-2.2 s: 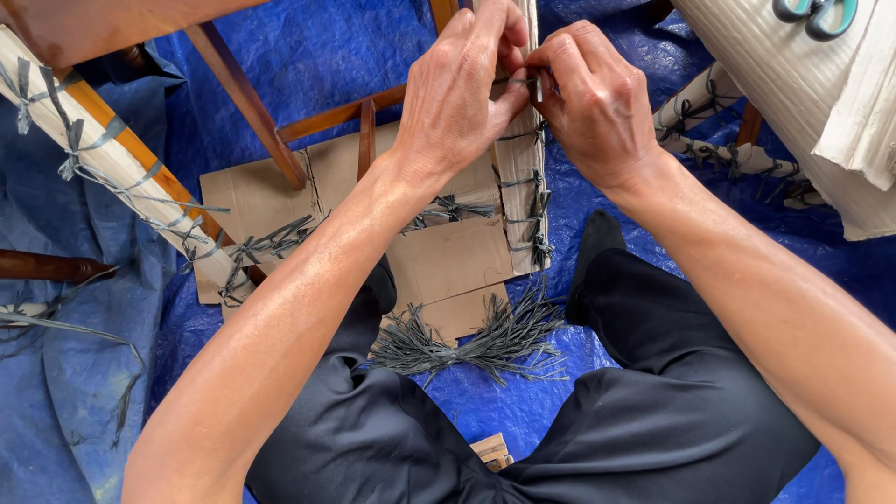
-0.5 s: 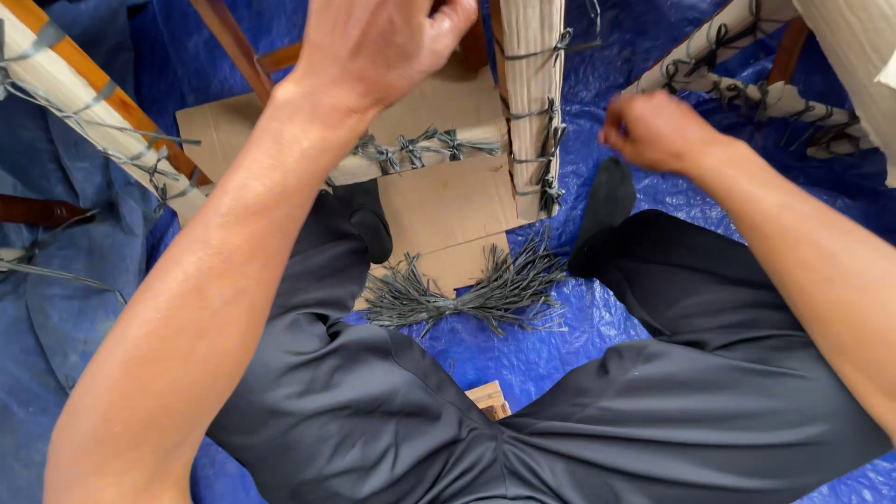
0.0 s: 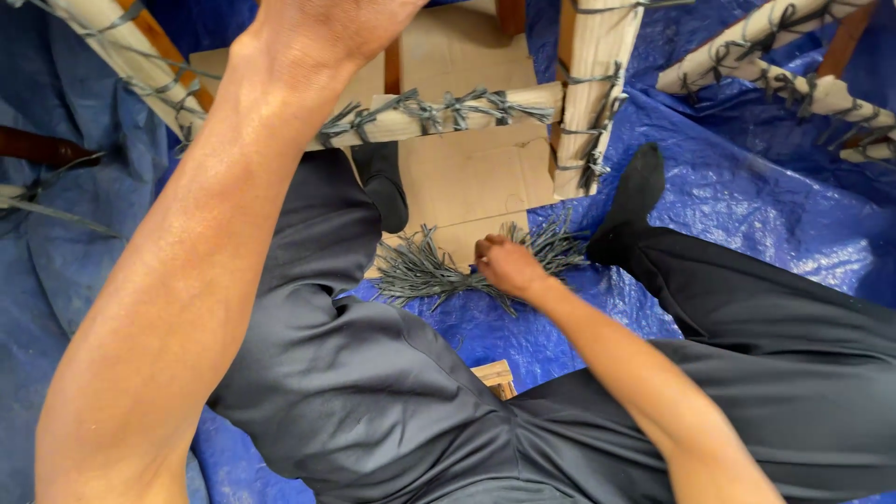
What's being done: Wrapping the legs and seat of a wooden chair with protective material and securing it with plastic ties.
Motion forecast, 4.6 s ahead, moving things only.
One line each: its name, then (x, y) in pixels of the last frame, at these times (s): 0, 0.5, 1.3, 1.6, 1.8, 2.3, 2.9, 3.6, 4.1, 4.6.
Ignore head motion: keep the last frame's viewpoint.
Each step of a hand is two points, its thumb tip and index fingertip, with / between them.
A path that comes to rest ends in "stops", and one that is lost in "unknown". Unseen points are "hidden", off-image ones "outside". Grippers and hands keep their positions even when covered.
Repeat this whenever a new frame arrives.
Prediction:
bundle of gray plastic ties: (473, 279) (471, 243) (475, 241) (475, 239) (475, 238) (475, 241) (485, 240) (521, 270) stops
gray plastic tie: hidden hidden hidden hidden hidden hidden (462, 177) outside hidden hidden
right hand: (478, 263)/(481, 258) (463, 256)/(472, 242) (464, 249)/(474, 232) (463, 247)/(474, 230) (465, 245)/(477, 229) (465, 248)/(475, 231) (477, 247)/(489, 240) (551, 2)/outside outside outside

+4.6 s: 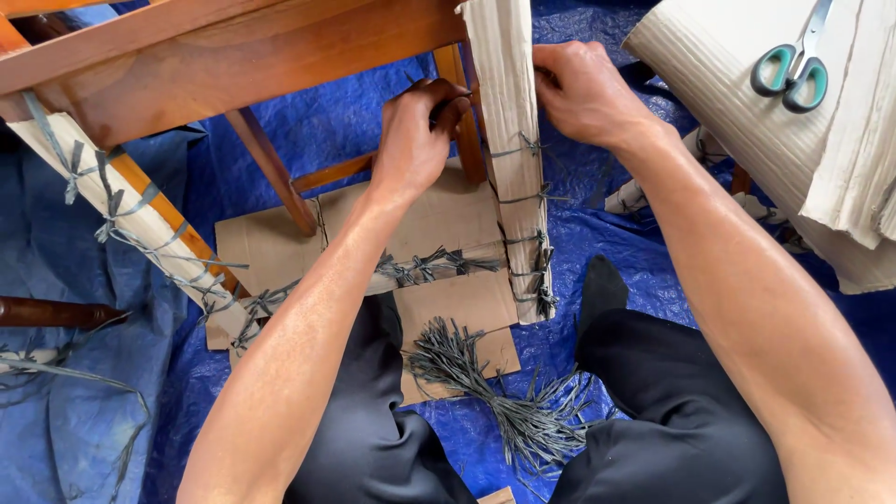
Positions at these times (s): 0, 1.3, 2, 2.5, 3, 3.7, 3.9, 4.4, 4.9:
gray plastic tie: hidden (581, 112) (504, 100) (510, 103) (504, 99) (528, 85) (551, 98) (521, 105) (526, 92)
left hand: (463, 103)/(464, 97) (455, 135)/(446, 146) (535, 95)/(511, 97) (487, 112)/(488, 84) (462, 128)/(435, 65) (512, 121)/(507, 113) (539, 104)/(533, 98) (503, 74)/(515, 53) (522, 93)/(502, 90)
right hand: (529, 76)/(518, 66) (548, 94)/(536, 93) (511, 104)/(506, 91) (527, 76)/(511, 95) (527, 71)/(509, 90) (515, 84)/(502, 84) (511, 109)/(513, 109) (528, 82)/(512, 99) (537, 70)/(522, 86)

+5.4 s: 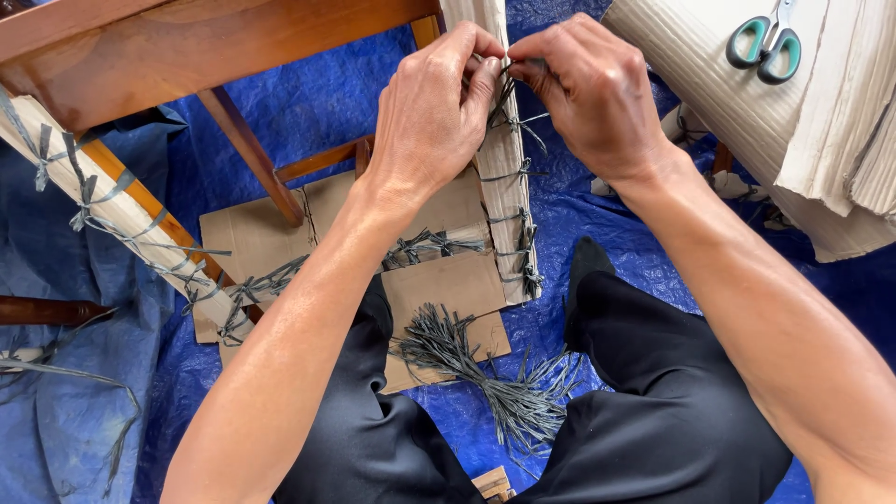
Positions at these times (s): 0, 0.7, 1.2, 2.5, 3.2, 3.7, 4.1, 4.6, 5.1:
gray plastic tie: (505, 67) (505, 61) (490, 69) (504, 58) (499, 69) (487, 65) stops
left hand: (495, 62)/(497, 55) (491, 67)/(485, 62) (464, 41)/(448, 70) (489, 51)/(463, 66) (518, 68)/(489, 76) (517, 81)/(505, 38) (481, 76)/(487, 53) (489, 74)/(479, 62) (479, 63)/(474, 42)
right hand: (520, 71)/(524, 60) (521, 60)/(536, 61) (542, 58)/(549, 61) (518, 48)/(520, 60) (507, 49)/(510, 58) (507, 73)/(500, 71) (506, 54)/(506, 57) (500, 52)/(511, 47) (503, 71)/(506, 63)

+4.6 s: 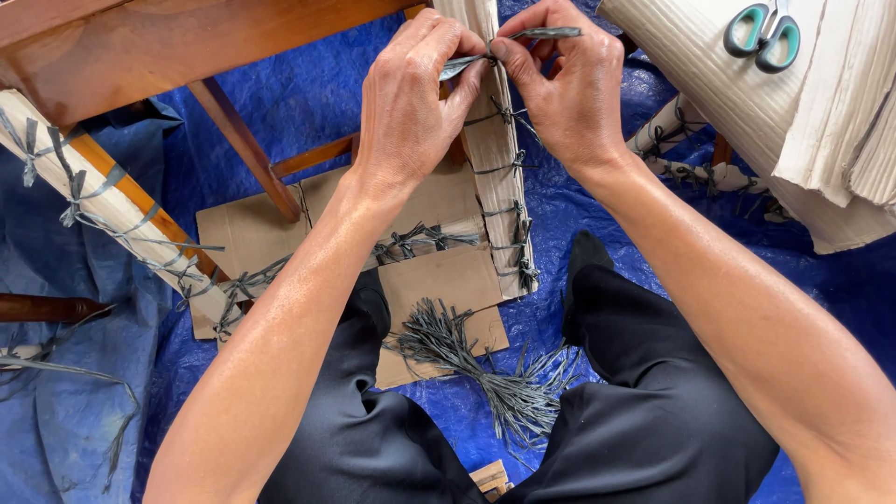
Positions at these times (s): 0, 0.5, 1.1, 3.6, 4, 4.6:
bundle of gray plastic ties: (483, 377) (483, 377) (483, 377) (483, 349) (470, 335) (457, 338)
gray plastic tie: (490, 53) (488, 52) (495, 58) (486, 24) stops
left hand: (484, 65)/(472, 52) (473, 54)/(467, 32) (496, 70)/(480, 71) unknown
right hand: (495, 41)/(506, 36) (498, 61)/(501, 52) (506, 61)/(500, 67) (464, 330)/(471, 330) (449, 307)/(450, 308) (663, 2)/outside

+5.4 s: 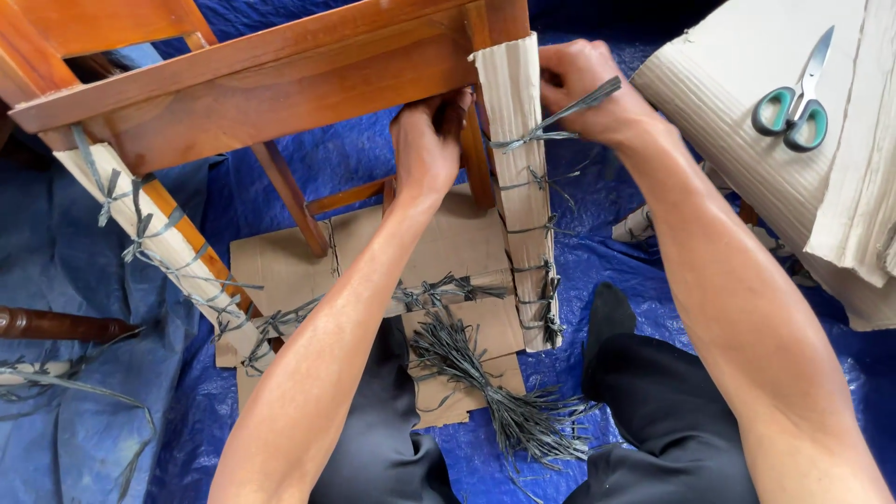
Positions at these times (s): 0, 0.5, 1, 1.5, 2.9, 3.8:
gray plastic tie: (579, 103) (554, 40) (548, 69) hidden (529, 69) (515, 86)
left hand: (462, 96)/(461, 98) (452, 94)/(463, 110) (480, 79)/(473, 94) (534, 107)/(517, 104) (510, 76)/(515, 58) (498, 85)/(495, 89)
right hand: (531, 79)/(529, 73) (631, 20)/(604, 13) (550, 84)/(548, 76) (513, 73)/(516, 60) (529, 60)/(515, 57) (516, 88)/(525, 77)

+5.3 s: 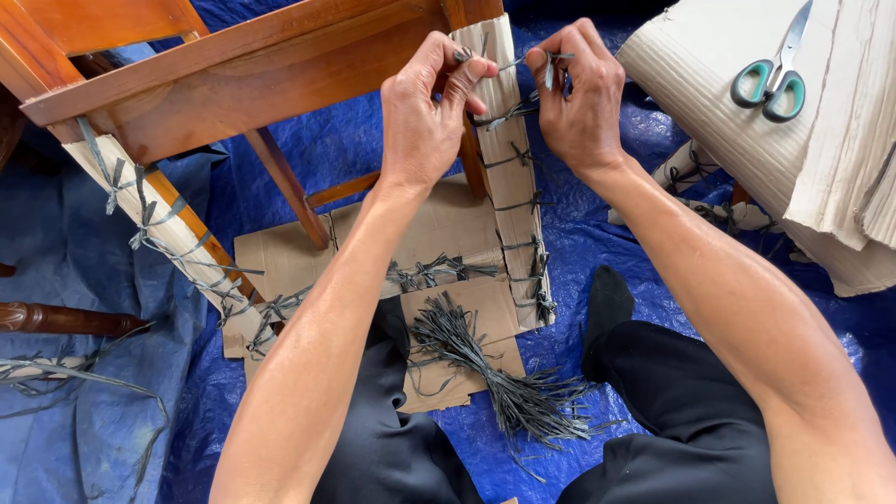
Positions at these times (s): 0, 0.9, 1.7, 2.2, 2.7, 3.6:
left hand: (485, 57)/(476, 74) (510, 77)/(493, 75) (509, 103)/(509, 21) (490, 81)/(483, 72) (477, 59)/(486, 40) (497, 70)/(488, 62)
right hand: (530, 49)/(547, 63) (500, 45)/(514, 48) (502, 51)/(500, 52) (503, 41)/(515, 64) (510, 42)/(518, 61) (512, 59)/(518, 48)

